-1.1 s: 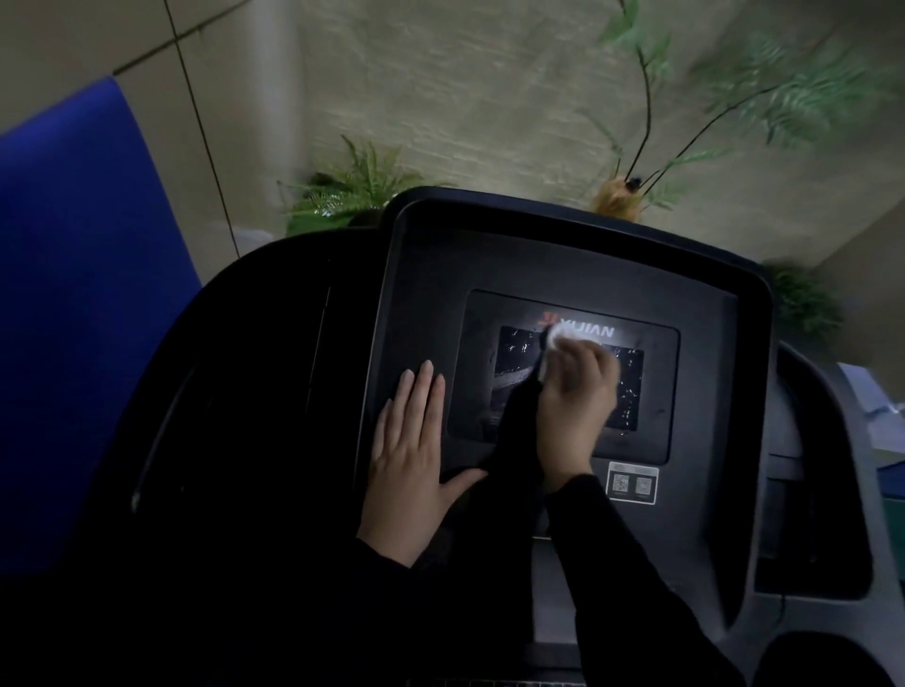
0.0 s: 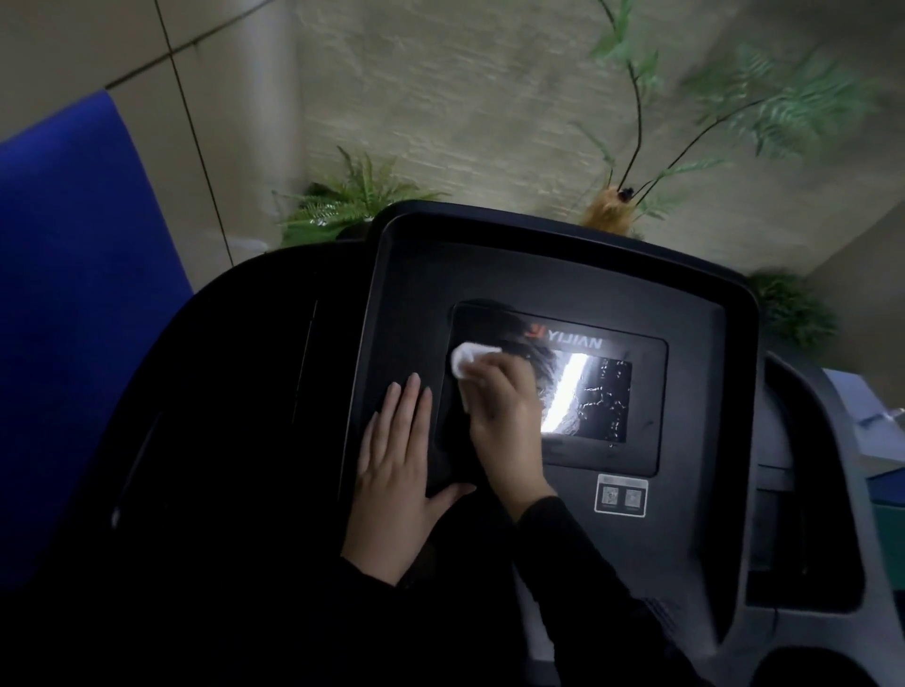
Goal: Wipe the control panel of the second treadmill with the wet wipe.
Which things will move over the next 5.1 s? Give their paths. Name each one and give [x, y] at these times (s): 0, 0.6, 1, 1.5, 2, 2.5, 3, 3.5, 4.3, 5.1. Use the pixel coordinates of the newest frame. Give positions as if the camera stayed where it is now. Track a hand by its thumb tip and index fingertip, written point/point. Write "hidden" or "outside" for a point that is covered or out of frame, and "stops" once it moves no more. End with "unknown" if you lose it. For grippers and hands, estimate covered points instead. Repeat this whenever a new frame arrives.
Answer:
white wet wipe: [471, 363] [538, 398] [620, 402] [647, 418] [653, 363] [646, 355] [509, 375] [524, 405] [564, 476] outside
left hand: [476, 483]/[422, 389] [490, 488]/[422, 391] [526, 510]/[445, 417] [539, 507]/[445, 416] [542, 508]/[444, 415] [535, 507]/[441, 414] [522, 511]/[441, 413] [510, 514]/[439, 415] [467, 550]/[429, 459] outside
right hand: [471, 377]/[468, 365] [537, 420]/[538, 405] [615, 422]/[617, 409] [643, 437]/[645, 423] [649, 382]/[647, 369] [641, 375]/[642, 361] [509, 394]/[507, 379] [524, 425]/[521, 413] [567, 493]/[563, 481] outside

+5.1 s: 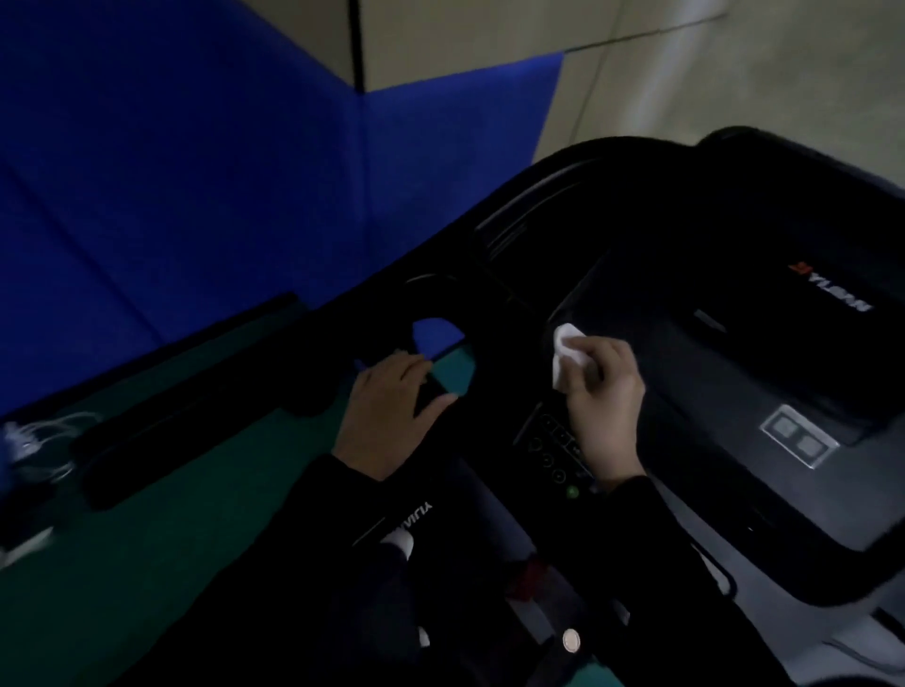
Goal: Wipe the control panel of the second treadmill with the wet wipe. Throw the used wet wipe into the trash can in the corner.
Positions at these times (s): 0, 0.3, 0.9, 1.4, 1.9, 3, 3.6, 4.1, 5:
white wet wipe: [568, 353] [433, 363] [24, 512] outside outside outside [77, 253] [197, 263] [265, 340]
left hand: [451, 395]/[430, 363] [297, 448]/[265, 420] outside outside outside outside [9, 234]/[25, 226] [135, 243]/[147, 236] [211, 301]/[220, 294]
right hand: [568, 358]/[566, 344] [435, 366]/[427, 353] [21, 515]/[3, 507] outside outside outside [77, 253]/[82, 247] [198, 265]/[197, 265] [266, 343]/[275, 339]

